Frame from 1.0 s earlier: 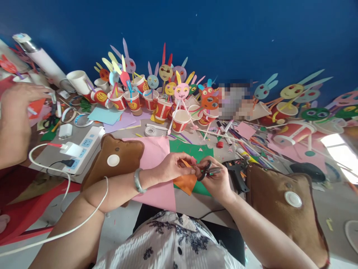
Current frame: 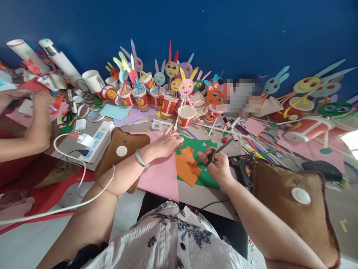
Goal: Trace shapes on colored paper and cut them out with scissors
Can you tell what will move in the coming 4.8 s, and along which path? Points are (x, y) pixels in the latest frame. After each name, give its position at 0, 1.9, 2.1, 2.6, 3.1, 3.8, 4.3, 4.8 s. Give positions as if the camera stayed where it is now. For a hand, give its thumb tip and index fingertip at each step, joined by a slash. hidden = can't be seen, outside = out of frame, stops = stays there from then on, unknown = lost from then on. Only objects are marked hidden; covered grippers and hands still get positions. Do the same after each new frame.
black-handled scissors: (215, 152) (191, 173) (190, 173) (184, 182) (185, 179) (185, 177) (215, 149) (213, 150)
orange paper sheet: (188, 166) (189, 156) (193, 157) (200, 156) (209, 158) (211, 159) (208, 168) (208, 168)
green paper sheet: (200, 161) (200, 161) (200, 161) (179, 154) (185, 154) (187, 153) (204, 161) (204, 161)
left hand: (178, 143)/(178, 147) (163, 136)/(161, 140) (159, 137)/(159, 140) (158, 136)/(159, 137) (157, 144)/(158, 149) (159, 140)/(164, 138) (180, 147)/(168, 149) (181, 160)/(176, 159)
right hand: (197, 152)/(204, 161) (199, 170)/(191, 168) (201, 171)/(196, 169) (189, 181)/(178, 168) (192, 178)/(185, 166) (193, 178)/(186, 164) (218, 153)/(215, 158) (218, 154)/(223, 157)

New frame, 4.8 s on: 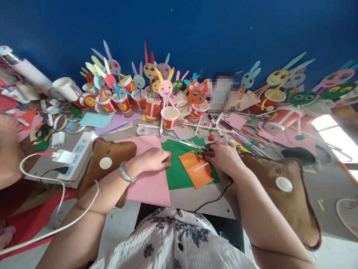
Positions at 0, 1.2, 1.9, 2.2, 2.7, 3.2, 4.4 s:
black-handled scissors: (200, 149) (198, 149) (211, 144) (213, 144) (223, 145) (204, 150) (188, 165)
orange paper sheet: (197, 169) (190, 161) (180, 147) (178, 141) (182, 133) (170, 136) (175, 139)
left hand: (169, 164)/(164, 164) (184, 175)/(185, 166) (179, 151)/(179, 149) (173, 141)/(173, 139) (168, 140)/(177, 135) (179, 146)/(179, 149) (180, 155)/(181, 155)
right hand: (205, 153)/(210, 155) (202, 153)/(205, 156) (199, 152)/(199, 151) (195, 153)/(195, 144) (201, 149)/(205, 138) (186, 157)/(187, 149) (181, 164)/(187, 173)

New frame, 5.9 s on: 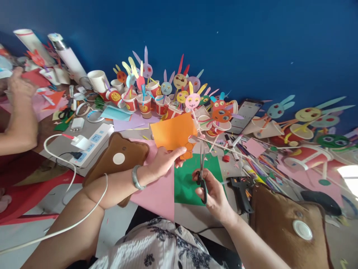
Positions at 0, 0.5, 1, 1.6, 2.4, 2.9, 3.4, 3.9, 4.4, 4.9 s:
orange paper sheet: (174, 134) (179, 137) (182, 141) (183, 142) (183, 139) (185, 138) (187, 137) (183, 135) (185, 135) (186, 135)
left hand: (186, 147)/(182, 161) (190, 151)/(187, 162) (192, 154)/(187, 166) (195, 156)/(190, 167) (194, 155)/(187, 165) (194, 155)/(191, 156) (192, 154)/(191, 156) (190, 149)/(185, 156) (190, 153)/(186, 156) (189, 153)/(184, 158)
right hand: (197, 188)/(196, 181) (193, 188)/(197, 186) (194, 188)/(197, 186) (196, 188)/(198, 187) (198, 189)/(198, 187) (199, 191)/(199, 188) (197, 191)/(199, 189) stops

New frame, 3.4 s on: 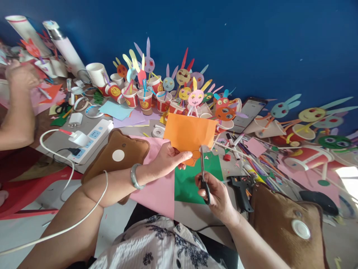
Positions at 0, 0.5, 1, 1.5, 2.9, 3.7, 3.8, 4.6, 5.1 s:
orange paper sheet: (190, 134) (186, 132) (188, 132) (189, 132) (193, 135) (205, 142) stops
left hand: (195, 153)/(193, 154) (193, 148)/(187, 155) (193, 151)/(188, 155) (192, 151)/(187, 157) (193, 150)/(185, 154) (197, 158)/(189, 159) (197, 158)/(189, 159) (200, 162)/(194, 165) (200, 161)/(193, 166)

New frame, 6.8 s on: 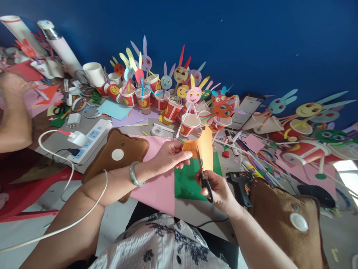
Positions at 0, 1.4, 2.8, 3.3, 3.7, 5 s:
orange paper sheet: (205, 148) (211, 147) (211, 151) (210, 152) (214, 155) (215, 159)
left hand: (195, 153)/(192, 155) (195, 152)/(188, 162) (192, 153)/(188, 162) (194, 156)/(190, 162) (195, 155)/(190, 163) (194, 161)/(187, 167)
right hand: (200, 189)/(202, 185) (203, 192)/(203, 187) (213, 197)/(207, 191) (213, 198)/(206, 191) (213, 197)/(207, 190) (212, 198)/(212, 190)

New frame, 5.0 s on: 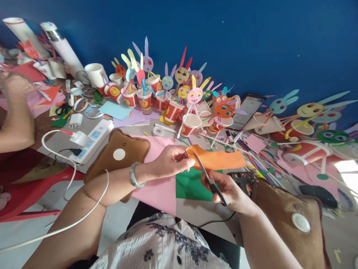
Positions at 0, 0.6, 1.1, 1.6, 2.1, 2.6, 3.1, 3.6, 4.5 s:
orange paper sheet: (216, 159) (216, 161) (216, 161) (214, 165) (213, 165) (213, 166) (212, 165) stops
left hand: (196, 161)/(188, 166) (194, 160)/(182, 163) (196, 160)/(185, 164) (197, 165)/(186, 167) (198, 166)/(190, 169) (198, 167)/(189, 169) (199, 167)/(191, 170) (198, 166)/(187, 168) (197, 163)/(186, 166)

